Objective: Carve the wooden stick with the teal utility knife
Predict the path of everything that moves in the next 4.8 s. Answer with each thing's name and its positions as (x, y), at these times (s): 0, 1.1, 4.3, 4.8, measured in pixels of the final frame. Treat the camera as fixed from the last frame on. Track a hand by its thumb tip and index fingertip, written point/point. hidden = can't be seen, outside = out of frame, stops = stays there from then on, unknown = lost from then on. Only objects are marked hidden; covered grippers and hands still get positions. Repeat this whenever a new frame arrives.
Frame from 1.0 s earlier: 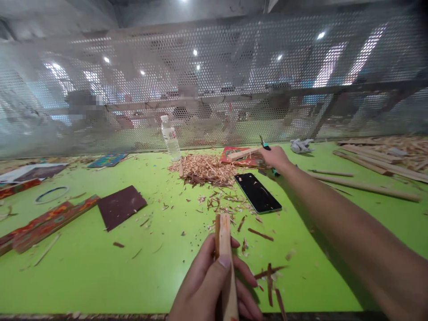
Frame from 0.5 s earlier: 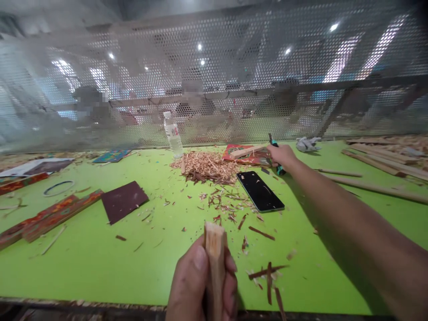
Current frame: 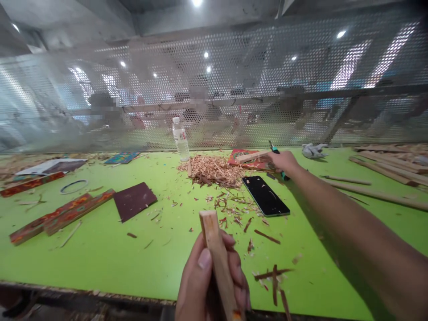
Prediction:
wooden stick with brown edge: (220, 263) (225, 255) hidden hidden
teal and black utility knife: (278, 157) (268, 155) (264, 235) (270, 212)
left hand: (211, 244)/(228, 240) (227, 230)/(226, 226) unknown
right hand: (265, 155)/(269, 155) (258, 154)/(261, 152) (257, 245)/(243, 226) (261, 219)/(249, 201)

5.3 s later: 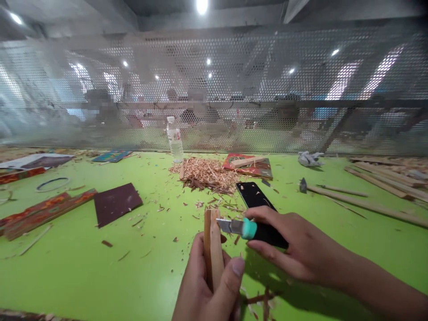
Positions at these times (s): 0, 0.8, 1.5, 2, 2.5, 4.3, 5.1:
wooden stick with brown edge: (214, 252) (217, 250) (215, 252) (217, 258) (219, 265) stops
teal and black utility knife: (257, 231) (253, 252) (272, 203) (260, 225) (257, 249) (255, 250) (258, 253)
left hand: (237, 250)/(212, 230) (240, 248)/(226, 241) (236, 239)/(218, 223) unknown
right hand: (252, 240)/(242, 222) (252, 268)/(238, 240) (262, 211)/(256, 193) (253, 231)/(242, 221) (251, 263)/(239, 246) (250, 259)/(241, 233) (254, 268)/(242, 239)

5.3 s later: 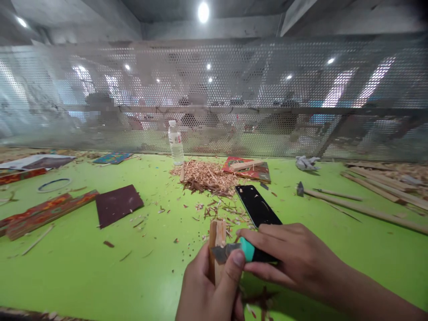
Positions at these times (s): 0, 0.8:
left hand: (248, 244)/(239, 261) (250, 253)/(234, 243)
right hand: (248, 265)/(239, 238) (253, 272)/(239, 246)

